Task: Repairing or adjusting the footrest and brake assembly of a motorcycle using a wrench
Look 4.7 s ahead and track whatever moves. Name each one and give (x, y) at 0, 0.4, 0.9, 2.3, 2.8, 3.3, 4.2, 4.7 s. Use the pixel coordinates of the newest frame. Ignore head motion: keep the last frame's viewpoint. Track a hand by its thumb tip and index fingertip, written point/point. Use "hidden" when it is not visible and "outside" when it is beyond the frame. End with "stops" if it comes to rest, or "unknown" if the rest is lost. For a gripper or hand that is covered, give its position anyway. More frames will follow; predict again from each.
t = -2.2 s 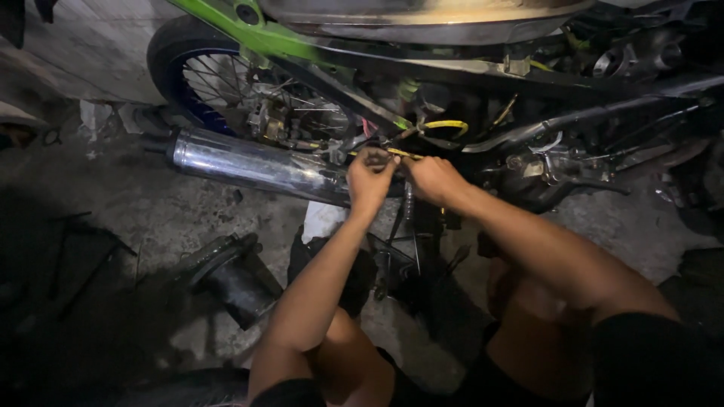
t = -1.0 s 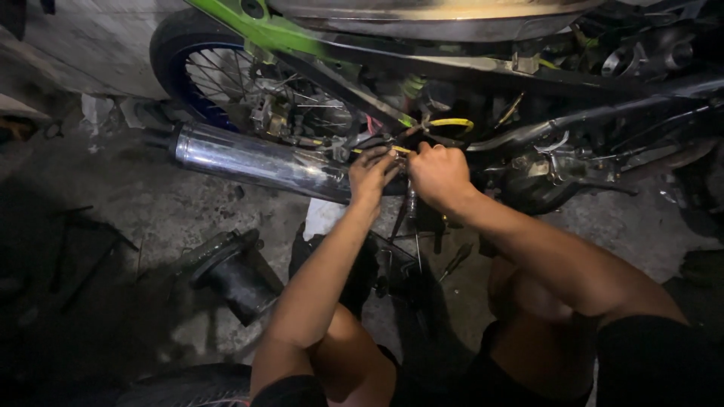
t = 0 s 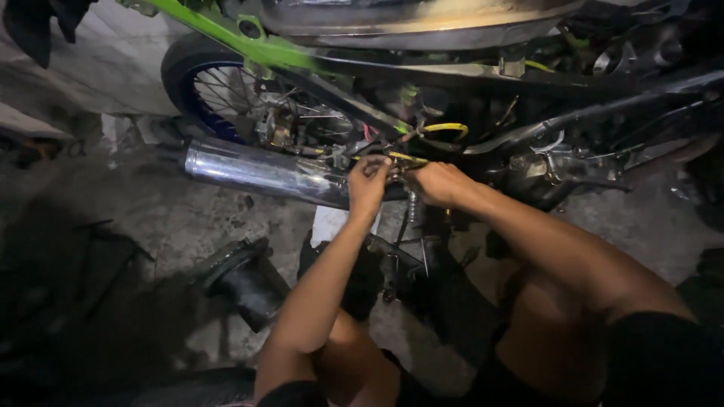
right hand: (421, 192)/(411, 185) (423, 177)/(422, 170) (408, 174)/(406, 173) (419, 198)/(418, 190) (414, 178)/(414, 175) (412, 169)/(410, 166) (422, 186)/(422, 179) (414, 178)/(415, 177)

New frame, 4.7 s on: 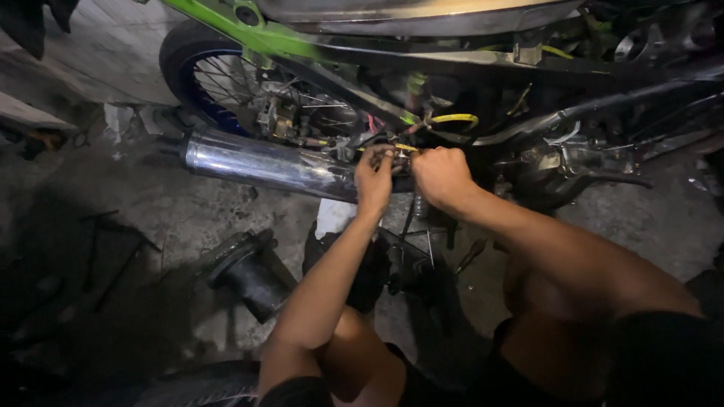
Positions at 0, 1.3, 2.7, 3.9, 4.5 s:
right hand: (424, 168)/(425, 167) (420, 166)/(421, 165) (423, 167)/(425, 169) (425, 166)/(420, 159) (425, 174)/(414, 157)

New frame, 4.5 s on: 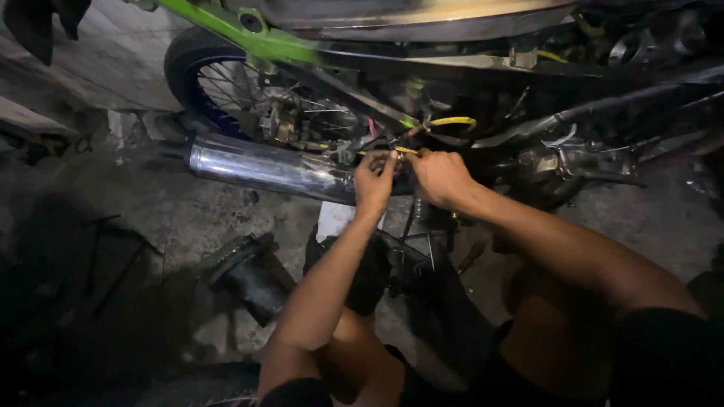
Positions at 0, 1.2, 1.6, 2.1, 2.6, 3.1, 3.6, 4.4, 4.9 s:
right hand: (423, 175)/(413, 158) (422, 166)/(423, 166) (426, 172)/(430, 174) (428, 183)/(432, 179) (427, 169)/(422, 158) (428, 173)/(422, 169) (425, 180)/(426, 175) (424, 163)/(423, 162) (426, 180)/(426, 178)

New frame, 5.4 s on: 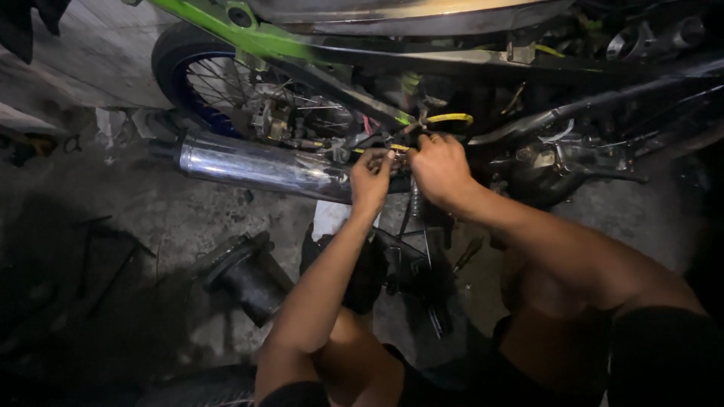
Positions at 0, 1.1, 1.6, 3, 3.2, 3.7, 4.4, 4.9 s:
right hand: (414, 159)/(415, 156) (413, 179)/(422, 179) (418, 182)/(427, 175) (413, 173)/(426, 174) (416, 183)/(423, 180) (425, 180)/(433, 172) (412, 166)/(425, 179) (418, 166)/(426, 165)

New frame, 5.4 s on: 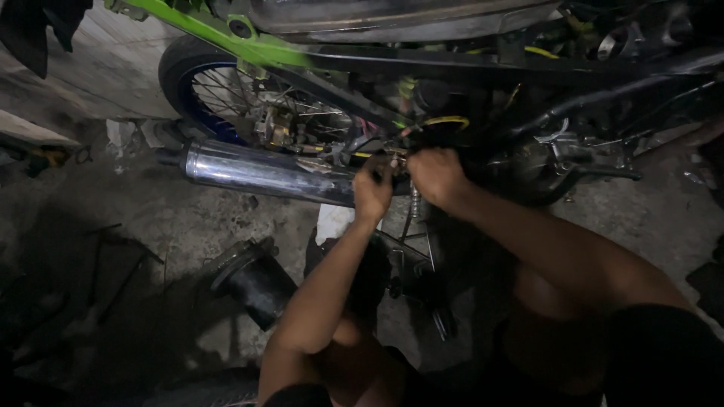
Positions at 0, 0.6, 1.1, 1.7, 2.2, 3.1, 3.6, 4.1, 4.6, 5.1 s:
right hand: (408, 166)/(420, 172) (412, 178)/(431, 182) (418, 164)/(426, 171) (405, 173)/(418, 180) (419, 181)/(431, 175) (412, 179)/(423, 184) (422, 185)/(430, 180) (414, 169)/(421, 168) (430, 169)/(432, 172) (418, 182)/(423, 181)

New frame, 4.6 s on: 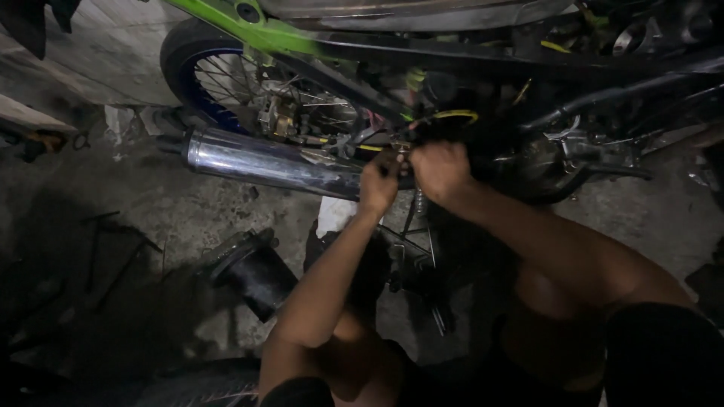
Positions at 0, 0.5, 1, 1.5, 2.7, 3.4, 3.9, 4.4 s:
right hand: (435, 163)/(437, 166) (422, 177)/(427, 176) (430, 165)/(435, 162) (409, 164)/(421, 172) (416, 164)/(417, 161) (422, 181)/(430, 175) (419, 158)/(427, 168) (409, 163)/(419, 177)

